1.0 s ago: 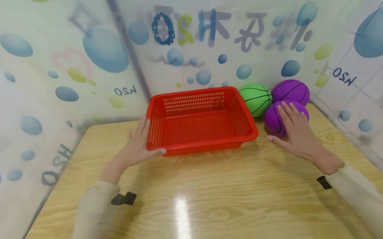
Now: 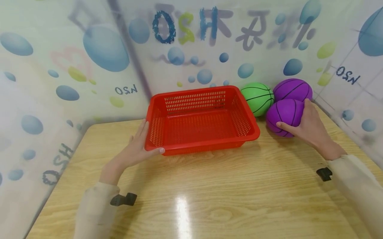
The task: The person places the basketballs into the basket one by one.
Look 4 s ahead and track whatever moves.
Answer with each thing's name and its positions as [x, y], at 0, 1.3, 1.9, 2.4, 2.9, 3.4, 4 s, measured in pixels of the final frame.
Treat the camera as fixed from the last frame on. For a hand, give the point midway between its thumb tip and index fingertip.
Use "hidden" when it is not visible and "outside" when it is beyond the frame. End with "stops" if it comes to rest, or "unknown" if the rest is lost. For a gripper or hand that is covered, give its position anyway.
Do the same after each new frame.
purple basketball: [287, 118] [288, 112] [282, 102] [268, 98] [252, 99] [233, 103] [222, 118]
right hand: [290, 110] [290, 107] [284, 97] [271, 92] [254, 92] [233, 96] [219, 112]

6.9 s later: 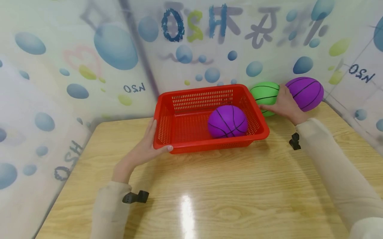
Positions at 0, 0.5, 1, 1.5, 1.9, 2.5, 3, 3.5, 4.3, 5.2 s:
green basketball: [266, 99] [267, 98] [274, 85] [266, 72] [228, 72] [177, 102] [179, 119] [181, 127] stops
right hand: [266, 96] [266, 97] [276, 82] [268, 70] [231, 68] [175, 97] [172, 113] [170, 123] [212, 90] [303, 82]

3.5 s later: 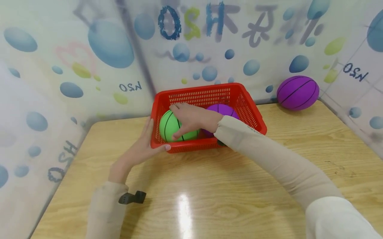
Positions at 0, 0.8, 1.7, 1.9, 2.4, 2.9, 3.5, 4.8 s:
purple basketball: [298, 93] [298, 93] [298, 93] [298, 93] [298, 93] [301, 93] [295, 81] [206, 72]
right hand: [167, 123] [210, 89] [300, 80] [301, 84] [299, 89] [302, 90] [298, 78] [207, 66]

